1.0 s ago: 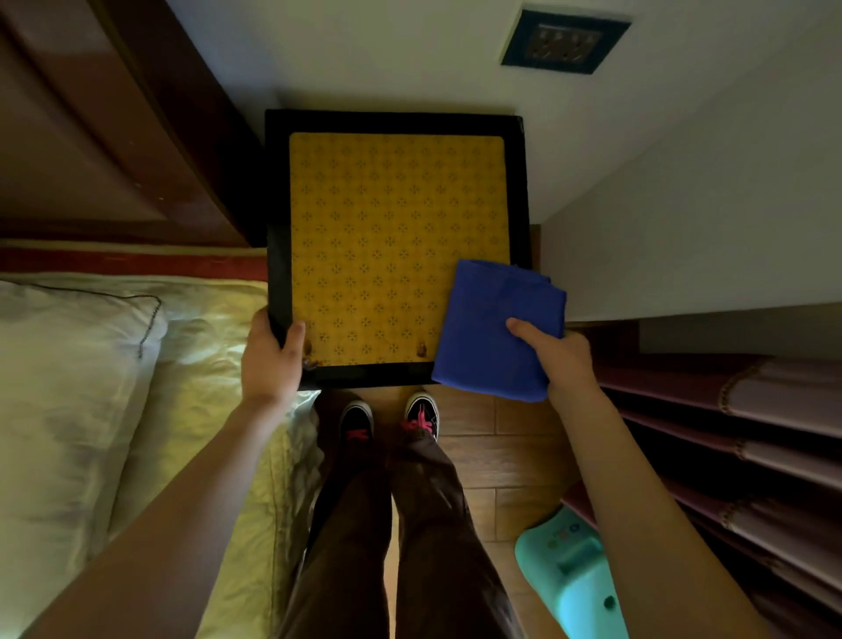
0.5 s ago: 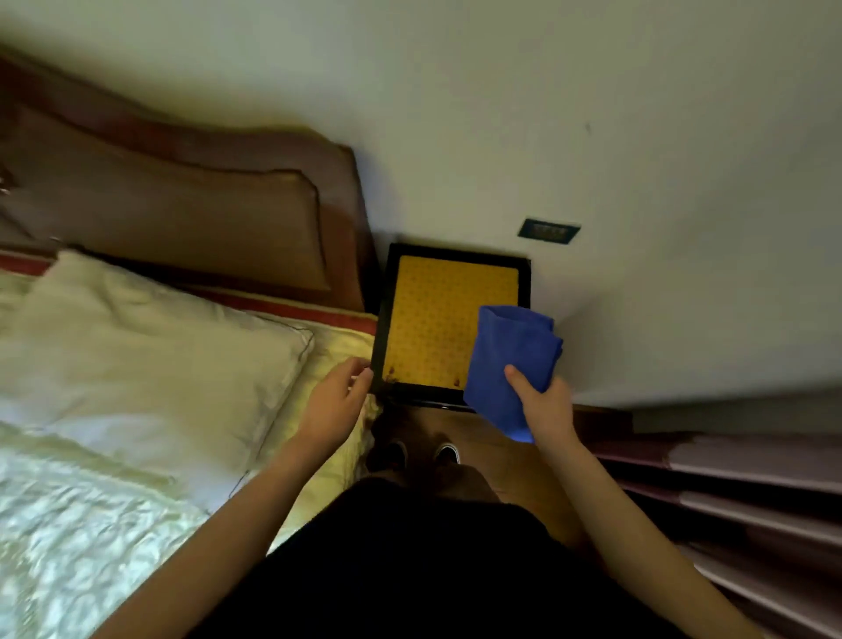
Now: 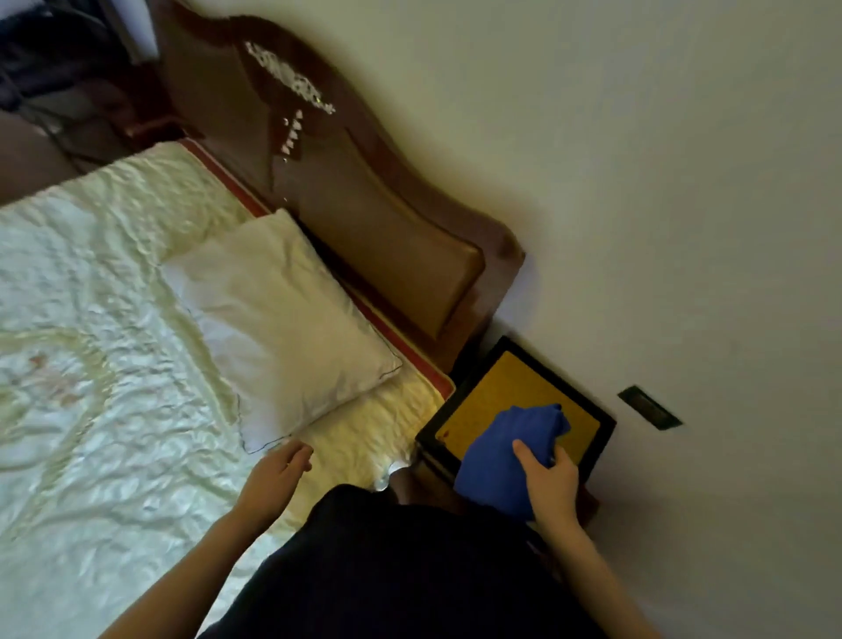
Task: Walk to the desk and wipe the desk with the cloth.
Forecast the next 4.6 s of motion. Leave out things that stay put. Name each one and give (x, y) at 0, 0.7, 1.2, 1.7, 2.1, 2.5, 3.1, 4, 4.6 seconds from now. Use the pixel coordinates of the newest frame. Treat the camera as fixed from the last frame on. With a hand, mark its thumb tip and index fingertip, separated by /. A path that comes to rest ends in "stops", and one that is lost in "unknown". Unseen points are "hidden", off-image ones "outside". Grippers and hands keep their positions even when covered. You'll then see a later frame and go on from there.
folded blue cloth: (507, 457) outside outside outside hidden hidden hidden hidden hidden
left hand: (307, 449)/(316, 461) outside outside unknown
right hand: (514, 444)/(524, 436) (344, 637)/(338, 612) outside outside unknown

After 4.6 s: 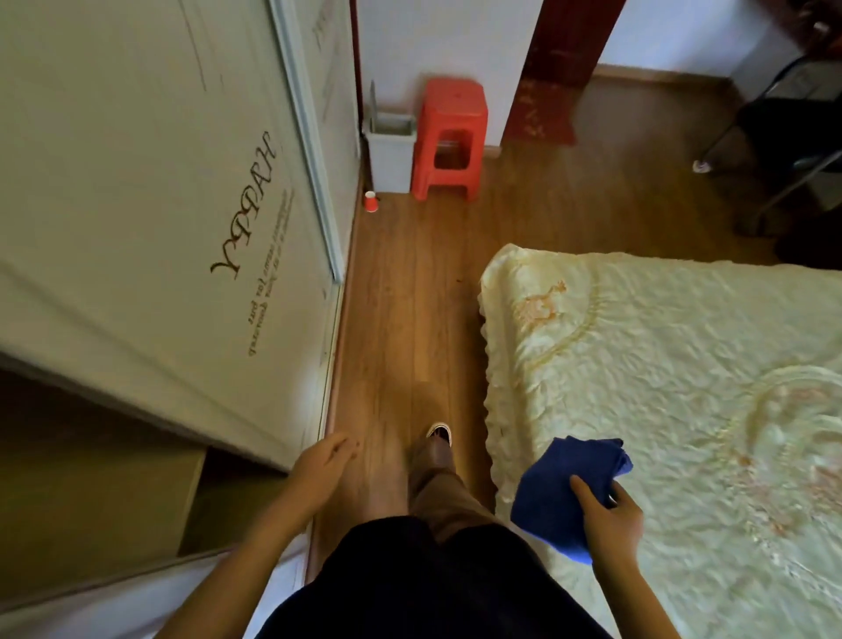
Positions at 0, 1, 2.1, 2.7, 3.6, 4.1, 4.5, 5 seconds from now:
folded blue cloth: (566, 494) (516, 144) (621, 28) (706, 22) (784, 4) (821, 1) outside outside
left hand: (353, 439)/(359, 442) (395, 139)/(403, 144) (518, 31)/(524, 33) outside/(645, 5) outside/(709, 4) outside outside outside
right hand: (575, 480)/(584, 482) (519, 138)/(522, 142) (625, 28)/(629, 24) (712, 22)/(716, 18) (790, 1)/(796, 2) outside/(830, 2) outside outside

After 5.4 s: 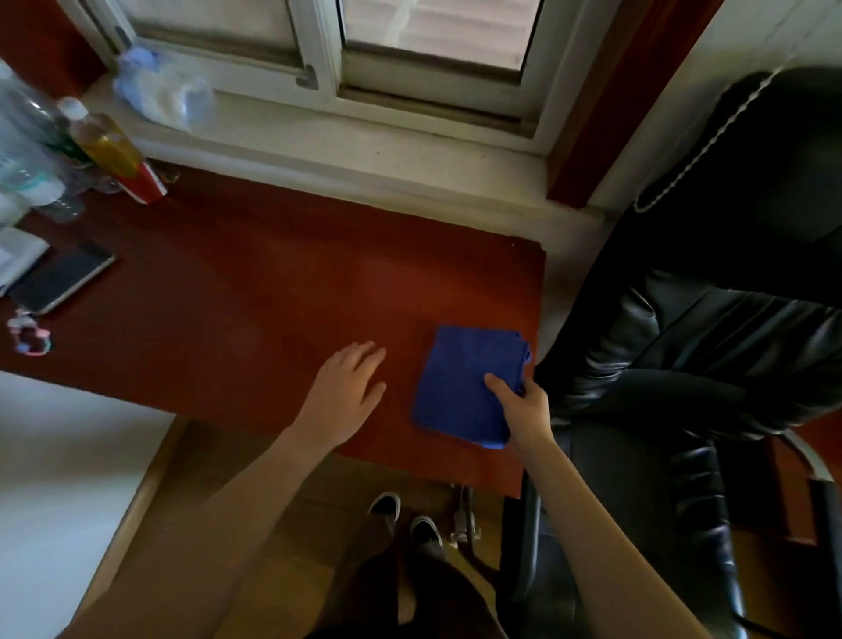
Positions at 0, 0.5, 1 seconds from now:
folded blue cloth: (471, 385) (473, 381) (480, 301)
left hand: (384, 379)/(382, 345) (393, 361)/(389, 332) (389, 348)/(388, 321)
right hand: (484, 377)/(493, 374) (447, 400)/(463, 365) (454, 310)/(469, 284)

